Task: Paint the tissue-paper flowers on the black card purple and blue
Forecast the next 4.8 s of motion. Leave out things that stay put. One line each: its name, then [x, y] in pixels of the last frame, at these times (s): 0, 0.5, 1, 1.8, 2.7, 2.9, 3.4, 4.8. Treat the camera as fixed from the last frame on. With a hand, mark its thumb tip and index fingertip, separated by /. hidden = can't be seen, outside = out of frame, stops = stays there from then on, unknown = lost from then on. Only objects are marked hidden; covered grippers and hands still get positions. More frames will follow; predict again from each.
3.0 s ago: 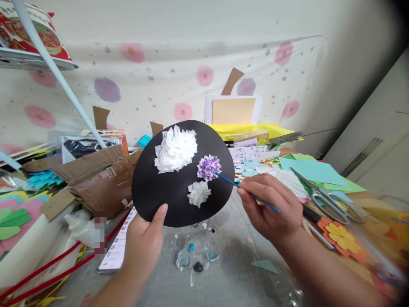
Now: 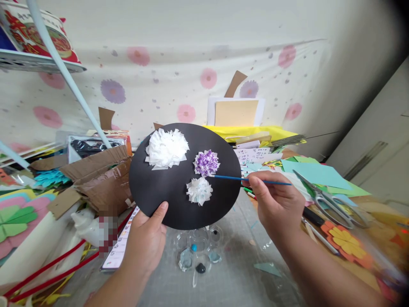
round black card with tissue flowers: [185, 176] [185, 175] [185, 176] [179, 172] [181, 176] [187, 180] [193, 188] [192, 184]
thin blue paintbrush: [249, 180] [251, 176] [255, 179] [265, 183] [228, 225] [230, 229] [231, 230] [262, 187]
left hand: [165, 199]/[162, 183] [166, 198]/[161, 183] [167, 198]/[160, 184] [168, 198]/[162, 187] [172, 200]/[167, 187] [176, 202]/[170, 188] [182, 206]/[174, 191] [177, 203]/[171, 188]
right hand: [248, 180]/[248, 181] [253, 174]/[253, 177] [255, 178]/[255, 180] [267, 167]/[271, 177] [229, 217]/[234, 218] [228, 221]/[233, 223] [228, 226]/[232, 227] [267, 183]/[269, 184]

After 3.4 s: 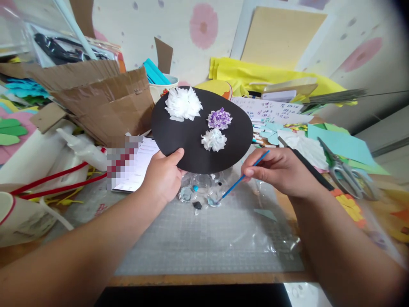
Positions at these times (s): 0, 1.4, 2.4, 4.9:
thin blue paintbrush: [243, 177] [308, 132] [300, 147] [299, 141]
right hand: [242, 172]/[244, 174] [320, 126]/[323, 128] [287, 147]/[299, 143] [292, 142]/[299, 139]

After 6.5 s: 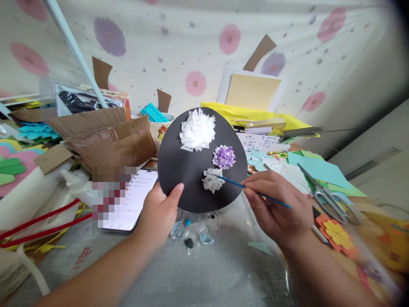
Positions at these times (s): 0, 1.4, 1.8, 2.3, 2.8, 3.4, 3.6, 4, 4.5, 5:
thin blue paintbrush: [249, 189] [273, 182] [269, 183] [273, 182] [275, 174] [283, 177] [283, 176] [290, 179] [281, 180] [234, 215]
left hand: [181, 180]/[178, 170] [184, 182]/[181, 172] [183, 182]/[182, 176] [183, 182]/[180, 172] [182, 180]/[176, 163] [184, 178]/[175, 159] [184, 178]/[176, 158] [182, 177]/[173, 158] [181, 176]/[173, 159] [180, 177]/[175, 164]
right hand: [248, 192]/[248, 193] [263, 180]/[264, 182] [263, 181]/[264, 184] [266, 181]/[268, 183] [276, 171]/[276, 174] [285, 175]/[282, 175] [288, 176]/[285, 174] [290, 181]/[287, 176] [292, 182]/[292, 178] [231, 216]/[233, 220]

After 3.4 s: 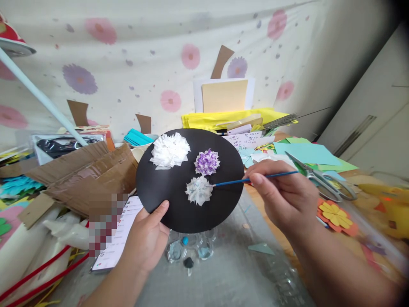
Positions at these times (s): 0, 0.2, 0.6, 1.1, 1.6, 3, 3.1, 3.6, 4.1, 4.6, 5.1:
round black card with tissue flowers: [190, 180] [190, 180] [188, 180] [185, 180] [180, 177] stops
thin blue paintbrush: [253, 179] [253, 179] [257, 181] [250, 183] [220, 226] [242, 186] [243, 185] [236, 189] [235, 197] stops
right hand: [255, 176]/[251, 177] [257, 177]/[253, 176] [260, 182]/[253, 179] [260, 183]/[257, 181] [218, 228]/[220, 231] [242, 184]/[239, 185] [241, 185]/[239, 185] [238, 190]/[235, 190] [234, 198]/[230, 200] stops

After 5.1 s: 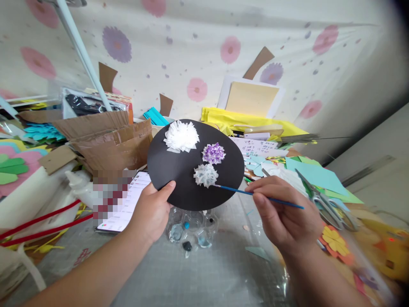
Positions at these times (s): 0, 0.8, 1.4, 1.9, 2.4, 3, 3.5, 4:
round black card with tissue flowers: [196, 165] [197, 164] [199, 161] [201, 161] [202, 160] [207, 162] [210, 163] [211, 164]
thin blue paintbrush: [257, 196] [266, 192] [267, 187] [289, 186] [281, 182] [275, 184] [285, 186] [285, 191]
right hand: [253, 195]/[253, 196] [262, 193]/[263, 194] [265, 188]/[267, 188] [289, 185]/[291, 186] [282, 179]/[282, 179] [277, 180]/[277, 181] [279, 183]/[281, 184] [270, 188]/[271, 189]

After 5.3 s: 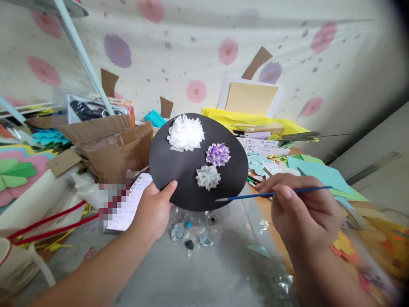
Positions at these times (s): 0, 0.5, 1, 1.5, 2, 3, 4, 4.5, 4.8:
thin blue paintbrush: [273, 194] [227, 212] [226, 216] [270, 180] [257, 192] [243, 202] [242, 218] [232, 212] [237, 213]
right hand: [275, 188]/[274, 190] [223, 210]/[228, 214] [225, 210]/[229, 214] [271, 179]/[272, 179] [250, 192]/[249, 192] [239, 200]/[238, 202] [235, 214]/[229, 216] [232, 212]/[228, 214] [237, 211]/[233, 215]

